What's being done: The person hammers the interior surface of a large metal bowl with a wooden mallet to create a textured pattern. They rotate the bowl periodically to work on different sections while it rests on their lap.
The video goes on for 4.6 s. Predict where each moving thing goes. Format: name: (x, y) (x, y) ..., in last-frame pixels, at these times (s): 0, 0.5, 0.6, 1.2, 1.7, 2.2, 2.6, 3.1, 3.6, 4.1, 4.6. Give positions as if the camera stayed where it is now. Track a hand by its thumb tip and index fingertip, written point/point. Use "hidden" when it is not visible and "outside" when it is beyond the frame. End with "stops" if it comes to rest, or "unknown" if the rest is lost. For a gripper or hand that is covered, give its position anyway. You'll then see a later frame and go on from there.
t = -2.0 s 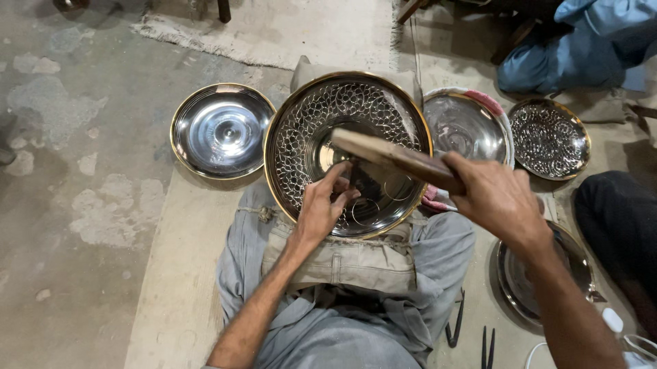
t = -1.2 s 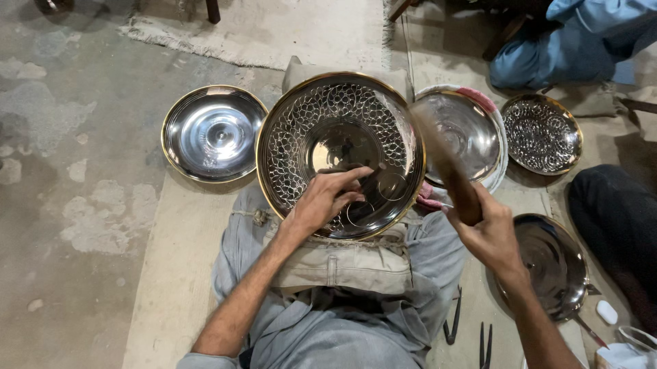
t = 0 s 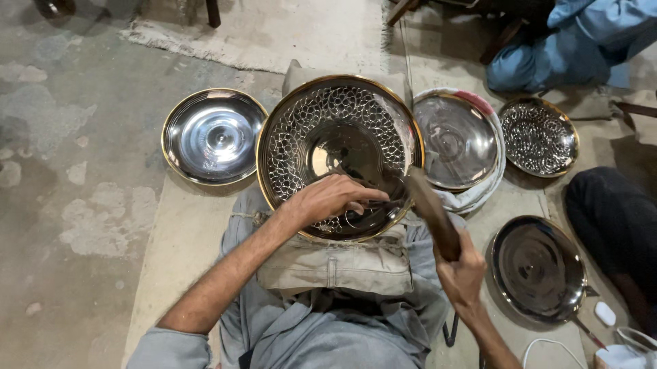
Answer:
wooden mallet stick: (439, 223) (441, 249) (429, 242) (456, 243) (455, 240) (451, 205) (420, 175) (415, 169) (421, 175) (435, 192) (433, 191)
small metal chisel: (378, 202) (381, 213) (377, 215) (379, 209) (377, 207) (370, 189) (346, 186) (332, 186) (334, 184) (360, 185) (363, 188)
left hand: (364, 210)/(389, 193) (359, 206)/(386, 205) (356, 207)/(385, 205) (357, 211)/(387, 199) (360, 212)/(387, 197) (350, 203)/(370, 176) (346, 196)/(351, 169) (338, 198)/(337, 172) (347, 201)/(341, 171) (356, 201)/(366, 171) (359, 206)/(369, 176)
right hand: (435, 242)/(448, 233) (430, 242)/(441, 238) (427, 245)/(438, 238) (432, 241)/(442, 238) (429, 239)/(441, 236) (432, 221)/(441, 202) (450, 197)/(436, 153) (433, 182)/(413, 144) (454, 193)/(432, 160) (450, 221)/(456, 191) (454, 220)/(454, 191)

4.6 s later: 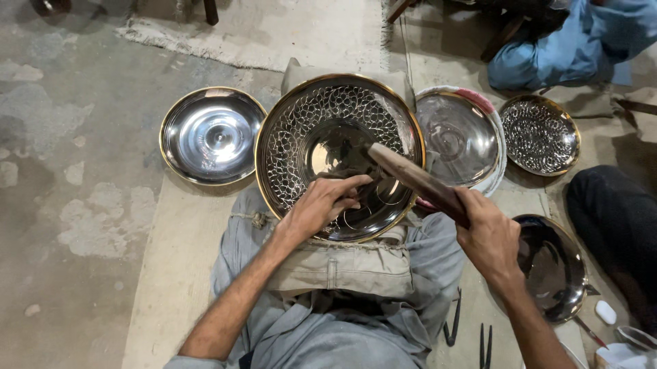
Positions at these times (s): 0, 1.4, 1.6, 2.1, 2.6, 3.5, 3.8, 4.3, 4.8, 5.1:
wooden mallet stick: (433, 191) (455, 210) (441, 209) (441, 223) (447, 230) (421, 181) (419, 171) (415, 164) (416, 171) (425, 174)
small metal chisel: (363, 188) (372, 191) (370, 193) (372, 205) (374, 207) (339, 189) (332, 189) (325, 193) (320, 196) (347, 191)
left hand: (359, 206)/(369, 176) (351, 212)/(376, 180) (356, 211)/(378, 183) (354, 207)/(381, 195) (356, 215)/(380, 199) (342, 203)/(347, 176) (336, 203)/(338, 174) (333, 203)/(329, 177) (338, 206)/(325, 179) (349, 205)/(352, 175)
right hand: (454, 219)/(455, 191) (445, 229)/(454, 208) (445, 233)/(454, 213) (442, 244)/(454, 230) (437, 242)/(447, 227) (444, 203)/(433, 166) (431, 185)/(411, 148) (424, 174)/(394, 141) (420, 191)/(394, 150) (442, 199)/(431, 155)

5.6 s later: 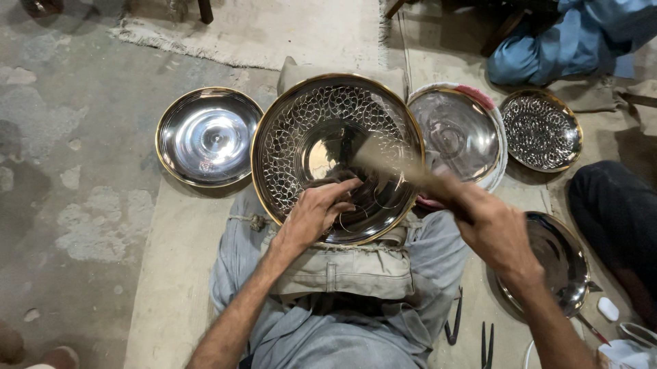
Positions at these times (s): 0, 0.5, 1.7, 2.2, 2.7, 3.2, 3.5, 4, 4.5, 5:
wooden mallet stick: (431, 184) (430, 191) (452, 201) (441, 231) (426, 215) (429, 194) (433, 154) (416, 167) (409, 162) (428, 173)
small metal chisel: (352, 192) (351, 191) (359, 198) (369, 210) (360, 203) (345, 192) (335, 186) (322, 198) (312, 204) (339, 190)
left hand: (352, 208)/(359, 179) (351, 208)/(356, 179) (348, 214)/(369, 187) (341, 219)/(374, 204) (344, 216)/(366, 195) (344, 211)/(346, 182) (338, 209)/(334, 179) (331, 208)/(326, 182) (334, 210)/(315, 184) (349, 208)/(346, 175)
right hand: (449, 208)/(444, 172) (445, 208)/(437, 170) (438, 227)/(442, 197) (435, 242)/(443, 224) (442, 233)/(443, 208) (439, 214)/(434, 180) (436, 194)/(448, 145) (421, 188)/(404, 147) (419, 179)/(392, 144) (448, 204)/(436, 155)

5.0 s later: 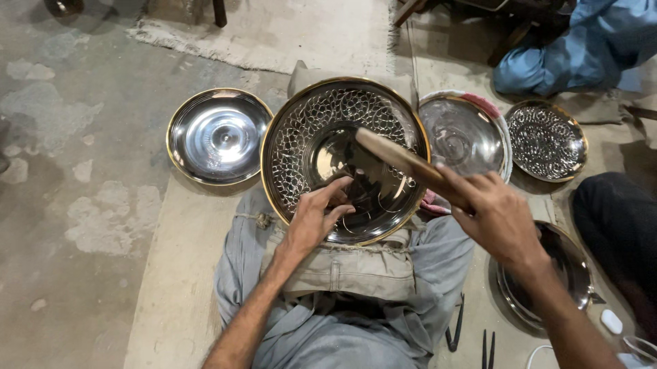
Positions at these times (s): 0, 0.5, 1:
wooden mallet stick: (433, 178) (430, 186) (429, 194)
right hand: (452, 210)/(441, 161) (452, 218)/(442, 175) (451, 219)/(443, 176)

